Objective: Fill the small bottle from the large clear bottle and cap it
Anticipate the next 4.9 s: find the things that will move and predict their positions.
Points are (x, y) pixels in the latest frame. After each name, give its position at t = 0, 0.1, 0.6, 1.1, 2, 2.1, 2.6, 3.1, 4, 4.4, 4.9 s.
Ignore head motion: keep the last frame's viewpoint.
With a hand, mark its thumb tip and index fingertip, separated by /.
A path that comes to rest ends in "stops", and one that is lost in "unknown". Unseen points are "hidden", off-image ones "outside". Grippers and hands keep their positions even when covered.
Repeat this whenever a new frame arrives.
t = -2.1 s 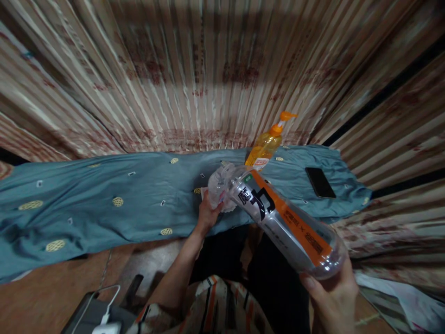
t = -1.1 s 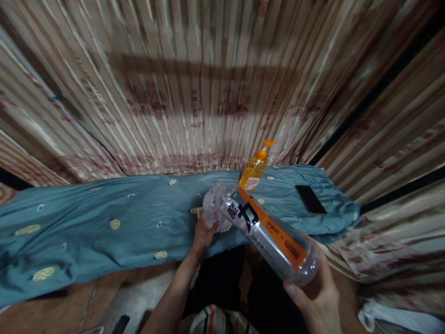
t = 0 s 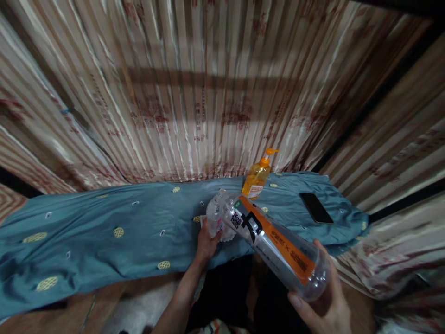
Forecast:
large clear bottle with orange and silver label: (276, 244) (276, 243) (278, 239) (281, 229) (281, 230) (281, 230) (282, 230) (282, 232) stops
right hand: (288, 282)/(316, 245) (288, 281)/(317, 245) (295, 275)/(319, 241) (302, 260)/(318, 224) (303, 262)/(317, 228) (303, 262)/(318, 229) (303, 262)/(319, 228) (303, 264)/(317, 230) (301, 266)/(319, 231) stops

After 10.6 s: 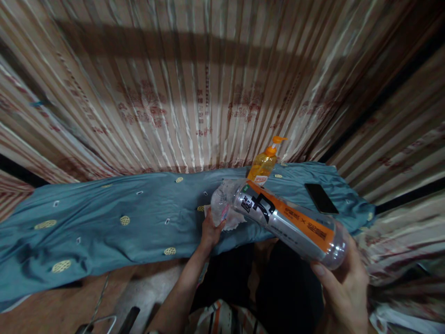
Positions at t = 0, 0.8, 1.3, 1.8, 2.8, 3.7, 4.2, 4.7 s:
right hand: (307, 255)/(328, 223) (308, 254)/(327, 223) (312, 247)/(322, 220) (314, 243)/(316, 222) (318, 247)/(324, 222) (320, 250)/(329, 220) (320, 250)/(333, 222) (319, 251)/(333, 222)

